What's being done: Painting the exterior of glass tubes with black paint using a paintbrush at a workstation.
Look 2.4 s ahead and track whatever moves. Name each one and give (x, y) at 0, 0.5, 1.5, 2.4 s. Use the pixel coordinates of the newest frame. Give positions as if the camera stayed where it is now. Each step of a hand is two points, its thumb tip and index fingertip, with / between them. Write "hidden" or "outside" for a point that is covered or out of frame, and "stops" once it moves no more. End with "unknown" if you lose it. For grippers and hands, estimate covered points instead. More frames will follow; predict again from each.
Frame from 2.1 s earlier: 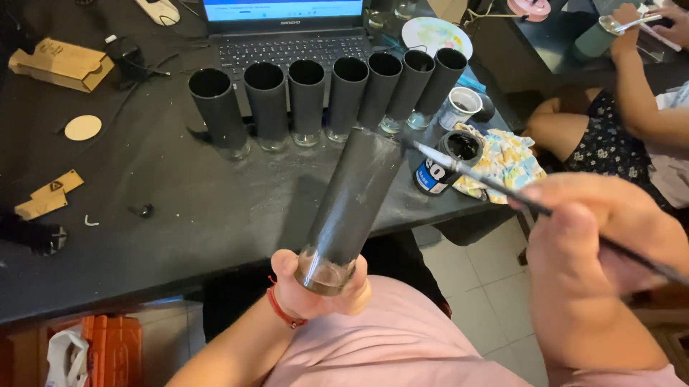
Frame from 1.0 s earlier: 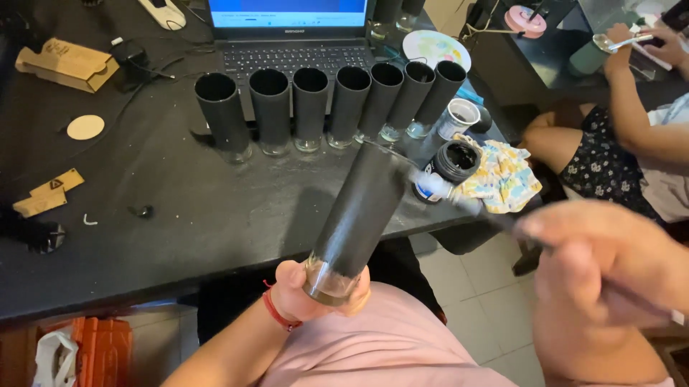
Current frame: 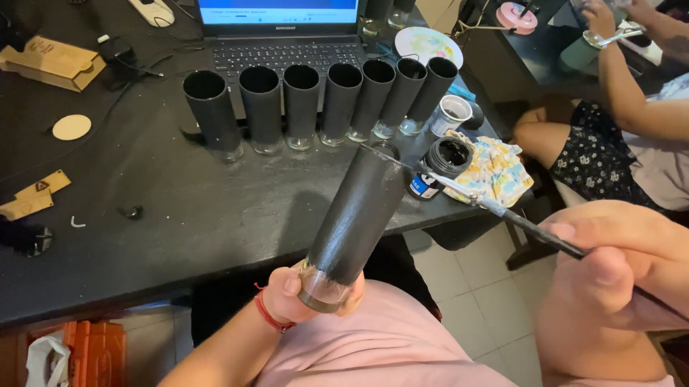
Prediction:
tall black-painted glass tube: (354, 227) (356, 230) (369, 240) (369, 236)
black-handled paintbrush: (554, 241) (554, 238) (547, 249) (543, 219)
left hand: (298, 288)/(350, 280) (299, 293)/(353, 282) (315, 297)/(359, 301) (323, 303)/(350, 294)
right hand: (612, 252)/(573, 244) (622, 254)/(577, 241) (613, 265)/(561, 244) (614, 202)/(604, 219)

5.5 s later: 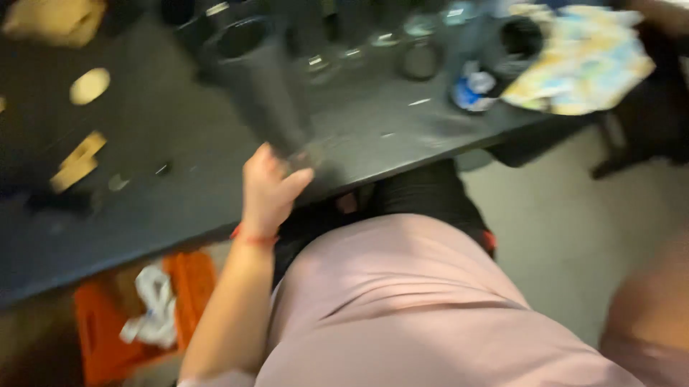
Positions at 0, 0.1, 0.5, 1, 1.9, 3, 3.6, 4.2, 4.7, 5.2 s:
tall black-painted glass tube: (267, 102) (259, 103) (295, 111) (310, 107) (325, 116) (331, 98) (331, 101) (329, 100) (330, 101) (349, 105)
black-handled paintbrush: hidden hidden outside outside (545, 4) (504, 116) (409, 160) (418, 164) (421, 183) (440, 174)
left hand: (311, 171)/(297, 154) (314, 173)/(307, 172) (330, 189)/(337, 159) (331, 184)/(336, 153) (338, 190)/(347, 170) (320, 174)/(325, 184) (322, 175)/(330, 179) (319, 175)/(320, 181) (319, 176)/(316, 181) (338, 181)/(328, 172)

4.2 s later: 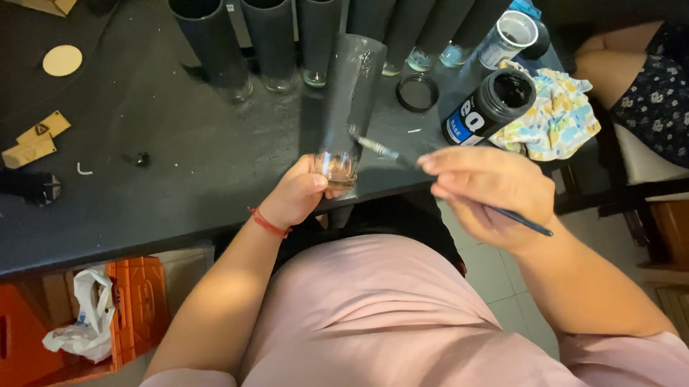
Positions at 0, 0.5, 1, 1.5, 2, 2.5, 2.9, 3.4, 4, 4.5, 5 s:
tall black-painted glass tube: (348, 111) (349, 111) (364, 119) (362, 119) (368, 122) (369, 128) (364, 131) (368, 132) (370, 135) (362, 131) (351, 131)
black-handled paintbrush: (450, 181) (449, 199) (471, 192) (469, 206) (490, 166) (513, 181) (533, 142) (544, 169) (564, 138) (572, 98) (559, 93)
left hand: (330, 183)/(325, 189) (329, 183)/(322, 188) (344, 191)/(333, 182) (339, 191)/(337, 182) (349, 191)/(340, 184) (344, 197)/(339, 186) (335, 201)/(356, 177) (344, 197)/(346, 186) (343, 201)/(331, 191) (335, 199)/(342, 183) (327, 195)/(341, 182)
right hand: (438, 182)/(440, 176) (442, 194)/(442, 192) (455, 191)/(452, 185) (456, 194)/(453, 196) (469, 162)/(475, 163) (495, 161)/(524, 172) (518, 135)/(518, 136) (537, 145)/(567, 159) (551, 116)/(564, 122) (549, 94)/(571, 87) (547, 93)/(570, 85)

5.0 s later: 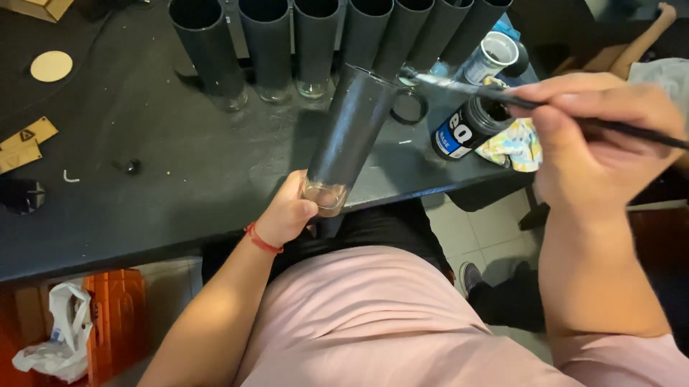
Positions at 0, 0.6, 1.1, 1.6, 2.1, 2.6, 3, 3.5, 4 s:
tall black-painted glass tube: (349, 141) (345, 139) (342, 132) (347, 126) (348, 124) (347, 124) (354, 125) (356, 125) (362, 131)
black-handled paintbrush: (547, 109) (543, 86) (474, 171) (433, 228) (458, 210) (440, 230) (446, 220) (446, 212) (482, 181)
left hand: (325, 202)/(337, 190) (308, 204)/(302, 200) (308, 195)/(307, 198) (315, 196)/(331, 190) (317, 195)/(320, 193) (324, 195)/(310, 196) (332, 197)/(316, 192) (339, 199)/(320, 194) (342, 203)/(328, 198)
right hand: (536, 109)/(557, 102) (528, 87)/(556, 89) (468, 187)/(476, 183) (430, 233)/(430, 234) (439, 229)/(445, 224) (429, 239)/(440, 238) (428, 233)/(436, 234) (433, 234)/(434, 224) (460, 182)/(467, 184)

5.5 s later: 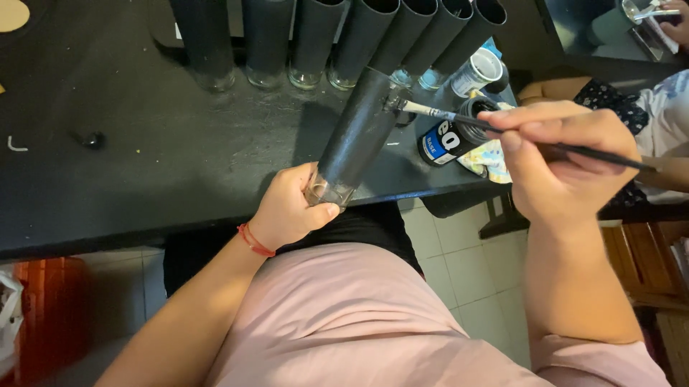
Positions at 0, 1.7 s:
black-handled paintbrush: (525, 135) (647, 163)
left hand: (331, 207)/(309, 197) (322, 185)/(297, 172)
right hand: (503, 130)/(527, 132) (663, 206)/(674, 219)

